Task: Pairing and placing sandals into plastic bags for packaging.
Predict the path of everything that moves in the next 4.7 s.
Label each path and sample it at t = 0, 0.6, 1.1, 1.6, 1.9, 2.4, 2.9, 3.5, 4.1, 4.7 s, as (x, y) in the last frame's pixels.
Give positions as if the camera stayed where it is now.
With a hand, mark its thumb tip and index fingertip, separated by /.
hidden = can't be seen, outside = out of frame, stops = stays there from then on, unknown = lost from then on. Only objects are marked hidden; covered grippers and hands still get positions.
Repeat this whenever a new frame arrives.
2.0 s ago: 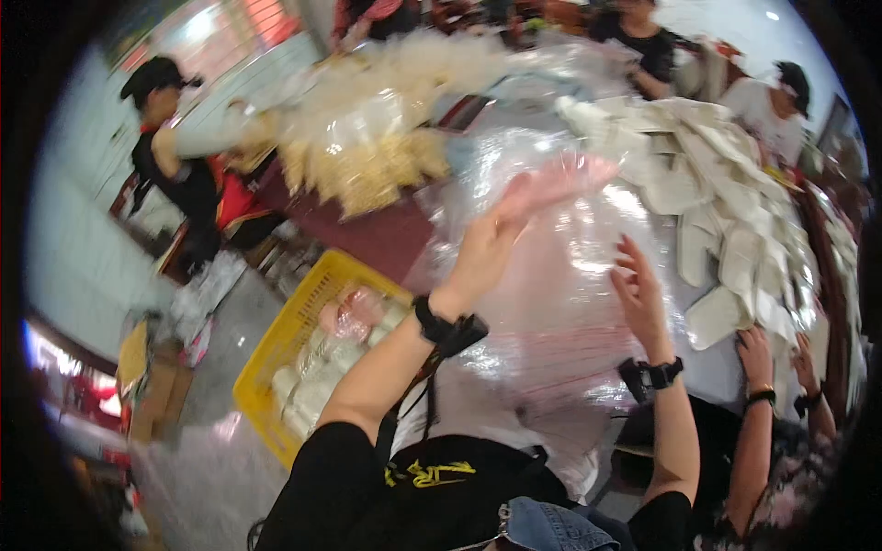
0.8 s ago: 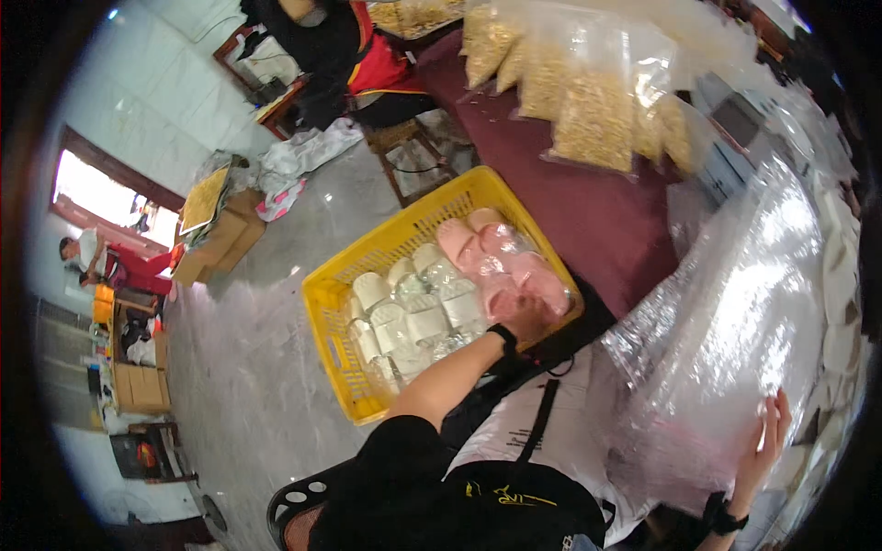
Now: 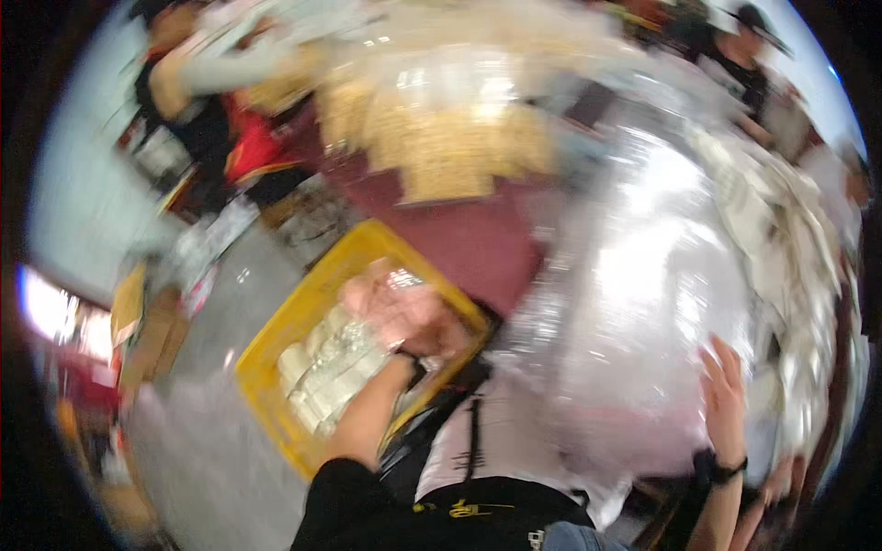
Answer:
pair of white sandals: hidden (816, 380) (816, 380) (797, 373) (818, 394) (752, 466) (738, 488) (685, 457) (710, 327) (732, 307)
clear plastic bag: (648, 289) (648, 289) (648, 289) (648, 289) (648, 289) (648, 289) (643, 307) (652, 300) (655, 310) (681, 316)
left hand: (428, 344)/(434, 332) (628, 378)/(657, 349) (634, 373)/(661, 335) (648, 381)/(672, 344) (638, 378)/(663, 339) (602, 411)/(643, 374) (618, 359)/(648, 341) (642, 364)/(677, 347) (649, 434)/(697, 425) (659, 446)/(698, 411)

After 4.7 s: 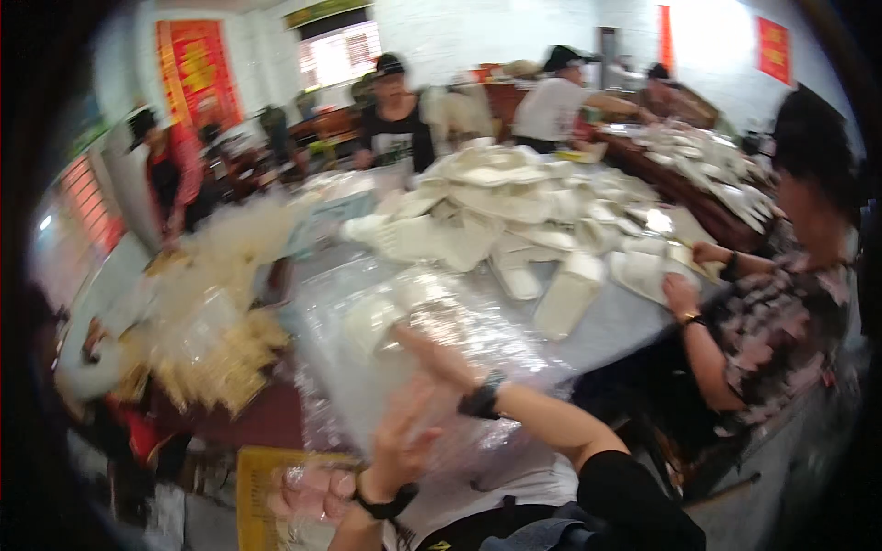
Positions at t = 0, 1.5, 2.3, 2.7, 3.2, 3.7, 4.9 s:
pair of white sandals: (402, 314) (402, 341) (408, 342) (414, 338) (358, 322) (213, 464) (296, 492)
clear plastic bag: (420, 344) (405, 357) (410, 353) (423, 336) (376, 311) (202, 458) (308, 493)
left hand: (444, 429)/(431, 388) (387, 428)/(396, 423) (413, 411)/(414, 366) (472, 382)/(442, 333) (390, 353)/(368, 326) (183, 504)/(198, 473) (327, 497)/(302, 484)
right hand: (406, 338)/(392, 331) (530, 370)/(497, 365) (489, 350)/(495, 329) (497, 303)/(497, 302) (474, 328)/(464, 303) (474, 333)/(461, 314) (497, 332)/(488, 309)

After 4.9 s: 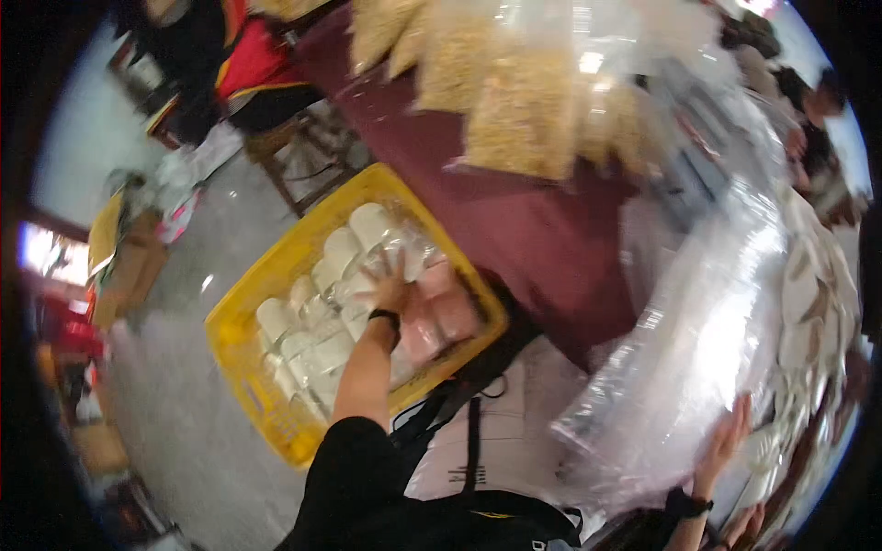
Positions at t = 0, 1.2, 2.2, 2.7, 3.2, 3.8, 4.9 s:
pair of white sandals: (375, 251) (388, 324) stops
clear plastic bag: (383, 259) hidden hidden (382, 307) stops
pair of white sandals: hidden hidden (834, 369) (733, 442) (724, 426) (745, 419) (664, 510)
left hand: (401, 288)/(391, 252) (629, 409)/(670, 376) (631, 419)/(667, 380) (638, 427)/(669, 382) (641, 421)/(672, 378) (628, 426)/(659, 389) (656, 396)/(666, 388)
right hand: (721, 419)/(737, 394) (770, 370)/(797, 352) (820, 364)/(829, 358) (689, 486)/(704, 480) (716, 436)/(723, 417) (733, 434)/(734, 433) (646, 539)/(664, 521)

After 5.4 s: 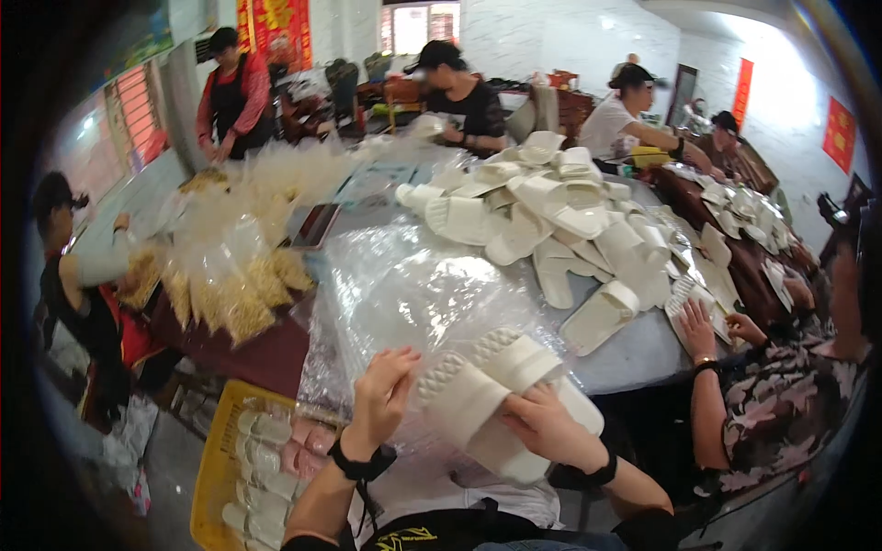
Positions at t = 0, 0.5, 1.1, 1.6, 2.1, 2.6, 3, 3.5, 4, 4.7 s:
pair of white sandals: (507, 402) (484, 383) (452, 317) (428, 300) (433, 313) (433, 313) (433, 316) (433, 325) (427, 324) (424, 312)
clear plastic bag: (427, 324) (433, 328) (429, 334) (417, 337) (429, 340) (433, 340) (432, 337) (432, 344) (429, 341) (421, 322)
left hand: (410, 373)/(419, 360) (448, 399)/(453, 361) (478, 427)/(494, 398) (478, 443)/(478, 407) (389, 404)/(379, 406) (388, 385)/(383, 401) (387, 397)/(384, 401) (385, 383)/(396, 388) (395, 415)/(377, 354) (360, 373)/(352, 325)
right hand: (506, 421)/(499, 406) (470, 394)/(463, 383) (449, 343)/(445, 335) (425, 321)/(423, 308) (535, 409)/(517, 387) (517, 347)/(526, 327) (512, 354)/(520, 329) (523, 340)/(520, 344) (529, 372)/(514, 304) (517, 344)/(504, 303)

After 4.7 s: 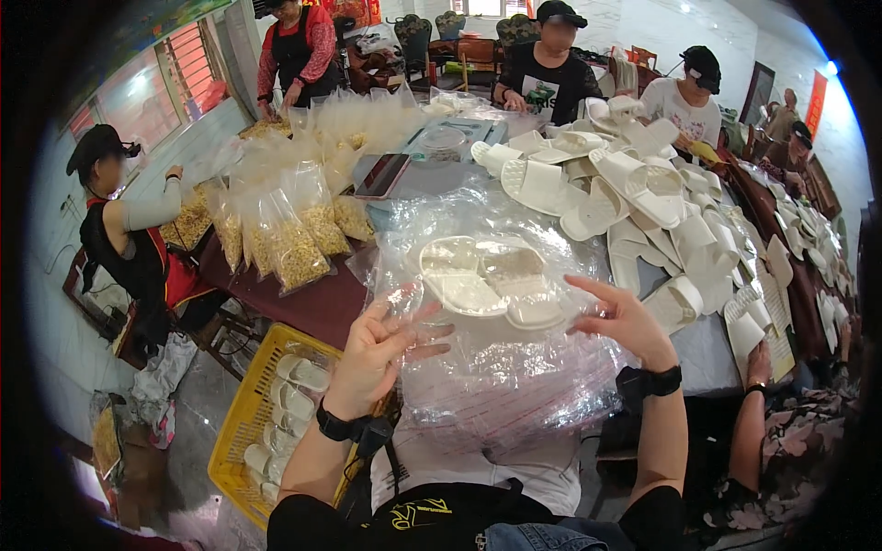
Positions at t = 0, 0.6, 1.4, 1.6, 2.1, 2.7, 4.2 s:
pair of white sandals: (489, 280) (498, 279) (456, 277) (483, 274) (467, 302) (350, 327) (300, 432)
clear plastic bag: (485, 289) (455, 294) (405, 298) (449, 289) (457, 299) (325, 336) (305, 436)
left hand: (414, 336)/(413, 285) (447, 317)/(443, 263) (414, 309)/(412, 305) (427, 316)/(420, 321) (449, 333)/(477, 327) (371, 377)/(396, 353) (288, 473)/(288, 480)
right hand: (580, 327)/(573, 282) (577, 346)/(585, 282) unknown

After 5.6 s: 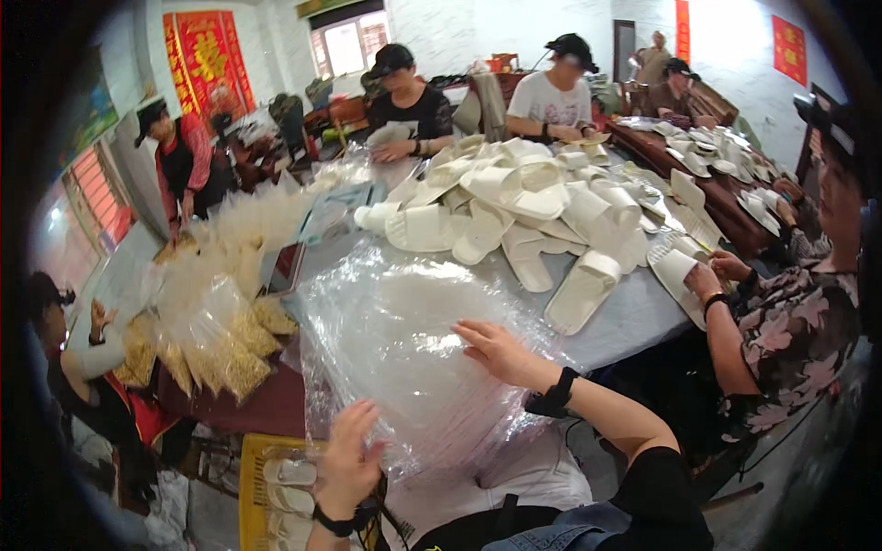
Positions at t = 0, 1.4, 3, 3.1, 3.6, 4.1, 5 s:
pair of white sandals: (517, 190) (549, 278) (498, 403) (488, 389) (416, 318) (399, 328) (399, 328)
clear plastic bag: (420, 351) (420, 351) (405, 352) (400, 349) (411, 353) (412, 356) (416, 368)
left hand: (385, 446)/(373, 414) (448, 425)/(436, 379) (445, 397)/(443, 369) (448, 395)/(444, 365) (457, 401)/(454, 367) (432, 425)/(411, 382) (403, 453)/(420, 428)
right hand: (464, 352)/(453, 327) (574, 303)/(579, 279) (523, 423)/(507, 410) (502, 408)/(491, 396) (425, 338)/(422, 329) (436, 360)/(419, 336) (522, 345)/(488, 346)

